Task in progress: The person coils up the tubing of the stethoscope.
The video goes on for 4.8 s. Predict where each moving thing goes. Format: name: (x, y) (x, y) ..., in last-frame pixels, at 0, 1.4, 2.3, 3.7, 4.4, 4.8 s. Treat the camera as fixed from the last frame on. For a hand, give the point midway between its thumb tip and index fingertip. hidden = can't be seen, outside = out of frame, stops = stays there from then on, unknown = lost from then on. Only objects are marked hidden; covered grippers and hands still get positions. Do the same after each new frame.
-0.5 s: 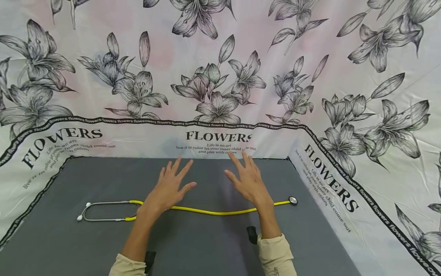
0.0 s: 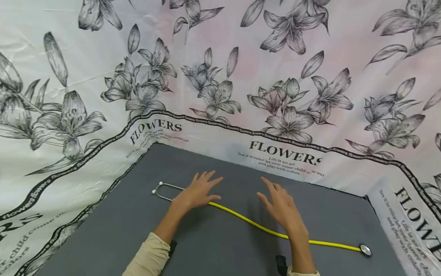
yellow stethoscope: (238, 215) (238, 206) (261, 193) (263, 207) (264, 204) (265, 189)

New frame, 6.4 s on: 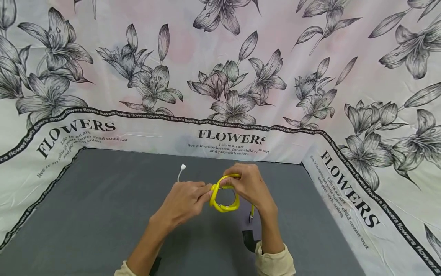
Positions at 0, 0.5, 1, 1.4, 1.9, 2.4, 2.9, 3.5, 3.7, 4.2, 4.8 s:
yellow stethoscope: (218, 195) (219, 197) (216, 179) (207, 168) (205, 171) (207, 182) (212, 188) (214, 172) (213, 172) (204, 167) (213, 163)
left hand: (211, 196) (219, 196) (214, 177) (205, 163) (201, 167) (202, 183) (212, 193) (215, 172) (212, 169) (202, 168) (210, 171)
right hand: (224, 181) (225, 179) (218, 180) (207, 192) (212, 194) (215, 180) (219, 173) (218, 173) (215, 179) (206, 192) (223, 175)

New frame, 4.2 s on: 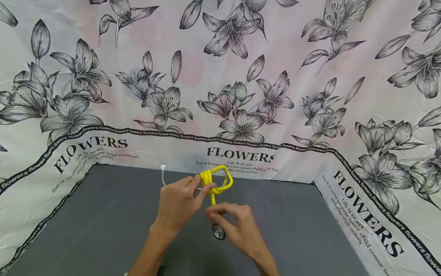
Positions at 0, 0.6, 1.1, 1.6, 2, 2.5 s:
yellow stethoscope: (212, 182) (221, 179) (227, 180) (233, 183) (232, 185) (225, 196)
left hand: (210, 184) (218, 187) (225, 185) (233, 189) (234, 192) (226, 201)
right hand: (213, 209) (230, 192) (234, 190) (249, 193) (255, 190) (270, 192)

